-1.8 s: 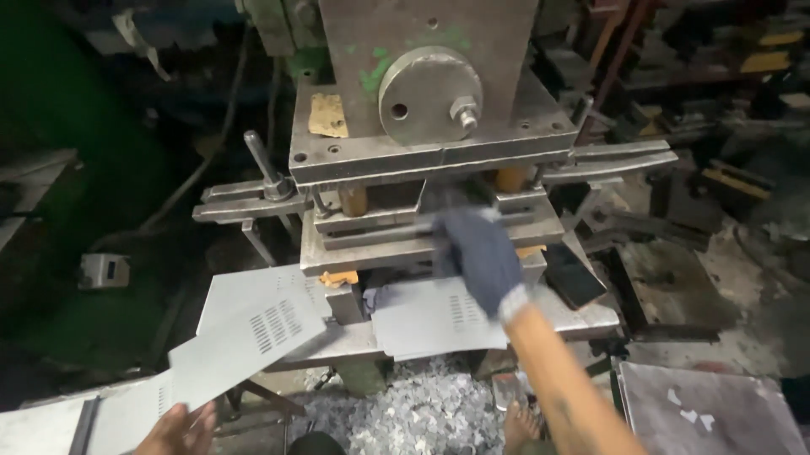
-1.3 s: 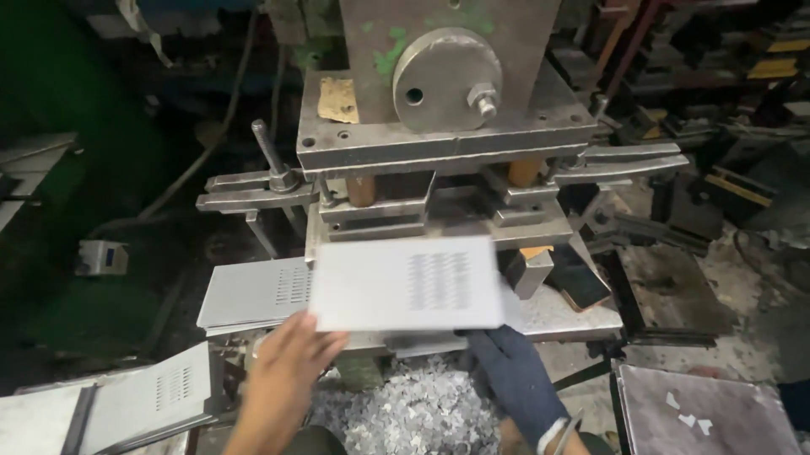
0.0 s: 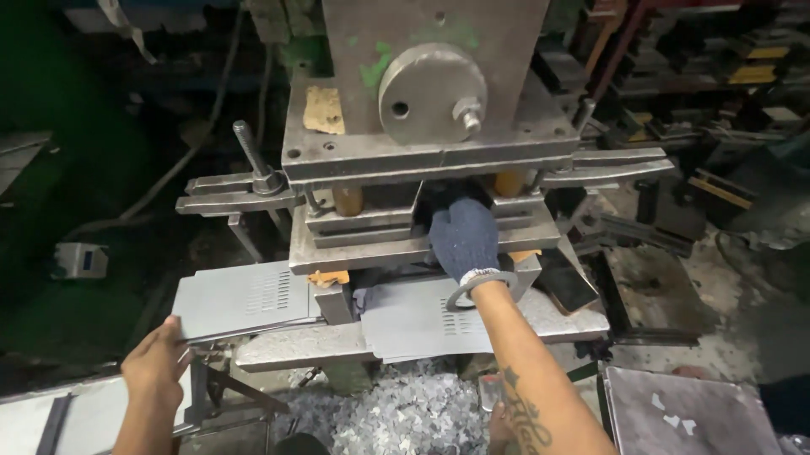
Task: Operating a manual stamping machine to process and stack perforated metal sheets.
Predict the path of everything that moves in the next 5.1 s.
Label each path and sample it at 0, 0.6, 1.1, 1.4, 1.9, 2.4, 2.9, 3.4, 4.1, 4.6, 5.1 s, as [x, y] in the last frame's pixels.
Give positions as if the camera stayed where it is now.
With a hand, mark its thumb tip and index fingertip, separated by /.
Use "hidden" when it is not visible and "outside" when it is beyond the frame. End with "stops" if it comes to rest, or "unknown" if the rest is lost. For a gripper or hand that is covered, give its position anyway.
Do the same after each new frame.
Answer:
perforated metal sheet: [437, 205] [424, 235] [423, 334] [421, 323] [421, 323] [421, 323] [421, 323] hidden hidden hidden hidden
perforated metal sheet: [243, 301] [182, 344] [430, 269] [434, 205] [430, 203] [435, 204] [431, 211] [425, 349] [413, 333] stops
perforated metal sheet: hidden [238, 311] [238, 311] [238, 311] [238, 311] [223, 307] [207, 342] [399, 303] [442, 253] [438, 211] [431, 203]
left hand: [174, 318]/[179, 325] [99, 384]/[105, 386] [345, 287]/[358, 283] [337, 258]/[354, 255] [195, 309]/[178, 316] [158, 334]/[155, 336] [132, 392]/[143, 392] [297, 312]/[317, 315] [273, 336]/[294, 332] [250, 347]/[268, 347] [205, 317]/[206, 313]
right hand: [442, 211]/[452, 222] [440, 270]/[437, 254] [445, 342]/[437, 348] [430, 213]/[437, 217] [429, 216]/[437, 224] [435, 211]/[442, 223] [447, 231]/[438, 217] [455, 343]/[454, 362] [455, 253]/[435, 262] [430, 224]/[426, 233] [437, 213]/[444, 224]

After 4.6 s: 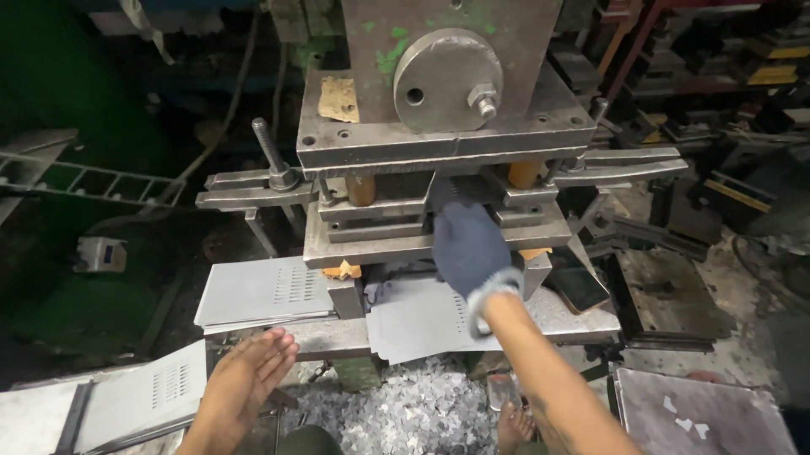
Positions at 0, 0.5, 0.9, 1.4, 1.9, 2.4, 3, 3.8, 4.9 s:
perforated metal sheet: [449, 200] [442, 195] [444, 196] [438, 206] [444, 295] [422, 318] [422, 318] [422, 318] hidden
perforated metal sheet: [263, 291] [263, 291] [260, 291] [250, 302] [193, 327] [423, 256] [442, 194] [441, 207] [424, 317]
perforated metal sheet: hidden hidden hidden hidden [255, 307] [255, 307] [255, 307] [253, 311] [428, 225]
left hand: [265, 335]/[282, 335] [222, 305]/[223, 302] [192, 315]/[198, 320] [189, 351]/[202, 357] [97, 374]/[121, 375] [342, 284]/[363, 288] [257, 388]/[266, 390] [194, 374]/[209, 367] [366, 240]/[381, 248]
right hand: [441, 217]/[436, 226] [447, 208]/[454, 218] [448, 209]/[457, 218] [454, 218]/[454, 216] [474, 336]/[456, 339] [432, 308]/[427, 301] [452, 201]/[458, 213] [459, 216]/[461, 215] [442, 233]/[445, 245]

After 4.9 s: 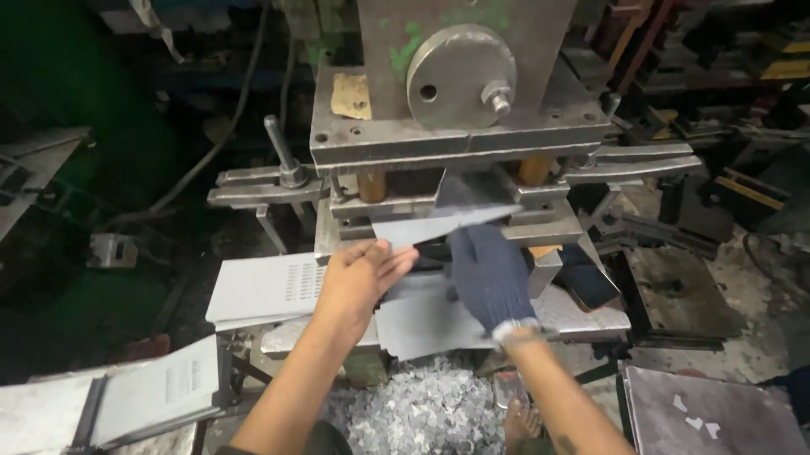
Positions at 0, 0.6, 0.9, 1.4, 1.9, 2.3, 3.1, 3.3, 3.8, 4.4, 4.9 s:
perforated metal sheet: [440, 224] [459, 198] [457, 192] [455, 199] [453, 200] [446, 306] [433, 310] [433, 310] [433, 310] [433, 310] hidden
perforated metal sheet: [266, 287] [266, 287] [266, 287] [254, 302] [231, 321] [280, 302] [452, 194] [455, 191] [451, 201] [444, 247] [436, 309]
perforated metal sheet: hidden hidden hidden [263, 279] [263, 279] [263, 279] [263, 279] [263, 279] [266, 301] [200, 345] [453, 238]
left hand: [378, 239]/[393, 247] [315, 302]/[337, 300] [225, 287]/[198, 295] [182, 335]/[188, 343] [165, 372]/[180, 373] [188, 344]/[214, 348] [296, 355]/[314, 357] [211, 388]/[244, 380] [215, 358]/[227, 357] [128, 398]/[135, 404] [368, 261]/[387, 261]
right hand: [455, 232]/[458, 244] [465, 203]/[472, 215] [458, 204]/[467, 213] [460, 206]/[468, 215] [477, 224]/[463, 208] [475, 331]/[459, 339] [466, 198]/[472, 206] [461, 199]/[470, 210] [460, 205]/[468, 217] [470, 279]/[451, 289] [470, 293]/[459, 297]

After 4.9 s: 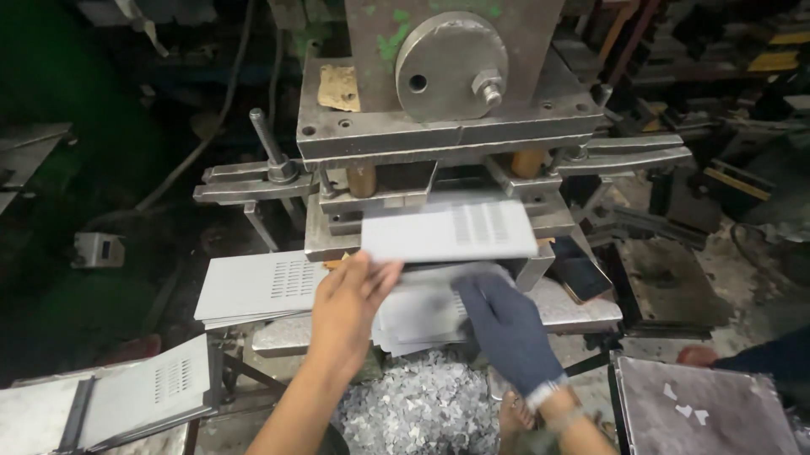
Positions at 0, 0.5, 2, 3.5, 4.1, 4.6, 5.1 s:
perforated metal sheet: [448, 231] [444, 191] [451, 294] [433, 303] [433, 303] hidden hidden
perforated metal sheet: [259, 284] [259, 284] [284, 298] [448, 184] [452, 193] [441, 312] [426, 301]
perforated metal sheet: hidden hidden [245, 271] [245, 271] [211, 325] [429, 256] [442, 187]
left hand: [361, 256]/[380, 255] [237, 299]/[246, 293] [186, 354]/[210, 350] [215, 301]/[193, 312] [141, 377]/[157, 375] [330, 284]/[350, 284] [303, 265]/[328, 261]
right hand: [464, 286]/[454, 290] [462, 193]/[466, 203] [483, 329]/[466, 332] [455, 195]/[464, 206] [463, 217]/[450, 208] [467, 324]/[457, 341] [451, 194]/[458, 205]

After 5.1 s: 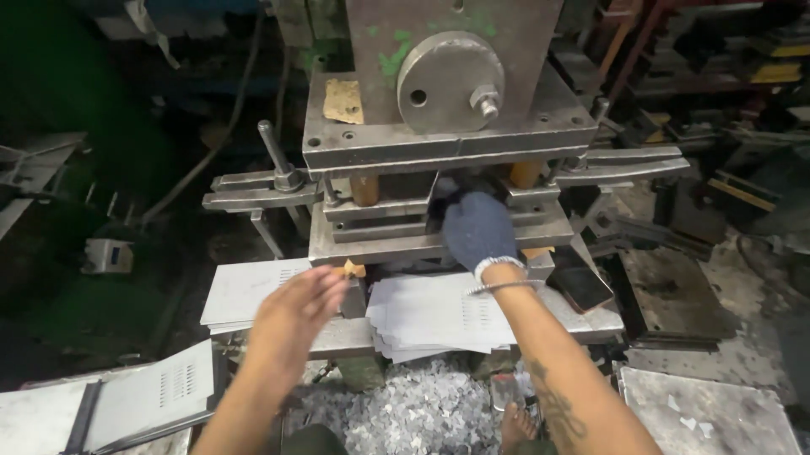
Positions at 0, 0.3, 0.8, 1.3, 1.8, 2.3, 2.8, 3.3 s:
perforated metal sheet: [445, 200] [433, 200] [440, 203] [446, 203] [439, 333] [431, 314] stops
perforated metal sheet: [253, 289] [253, 289] [244, 302] [203, 334] [395, 283] [442, 200] [444, 196] [440, 206]
left hand: [310, 274]/[334, 270] [209, 302]/[194, 306] [175, 337]/[187, 347] [132, 381]/[142, 380] [303, 308]/[321, 307] [343, 305]/[363, 304] [190, 355]/[225, 355] [187, 361]/[200, 360]
right hand: [454, 207]/[462, 216] [444, 210]/[452, 223] [444, 209]/[453, 218] [462, 215]/[453, 217] [469, 330]/[459, 345] [448, 206]/[456, 216] stops

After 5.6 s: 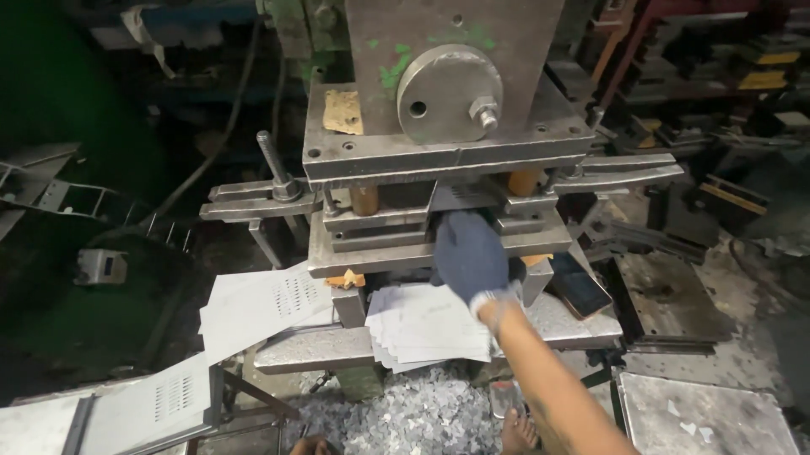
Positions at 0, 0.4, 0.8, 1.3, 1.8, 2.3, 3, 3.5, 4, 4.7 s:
perforated metal sheet: [456, 202] [446, 202] [442, 206] [443, 214] [456, 313] [427, 322] [427, 322] [427, 322] [427, 322] hidden
perforated metal sheet: [266, 312] [266, 312] [262, 313] [232, 352] [312, 313] [447, 201] [441, 204] [440, 213] [438, 270] [417, 331]
perforated metal sheet: hidden hidden [250, 290] [250, 290] [250, 290] [250, 290] [250, 290] [249, 289] [221, 314] [421, 258]
right hand: [446, 225]/[446, 228] [461, 211]/[467, 221] [447, 213]/[457, 225] [452, 223]/[455, 223] [481, 343]/[463, 348] [441, 221]/[445, 226] [449, 215]/[457, 227] [454, 217]/[455, 222] [471, 297]/[453, 300] [437, 320]/[430, 308]

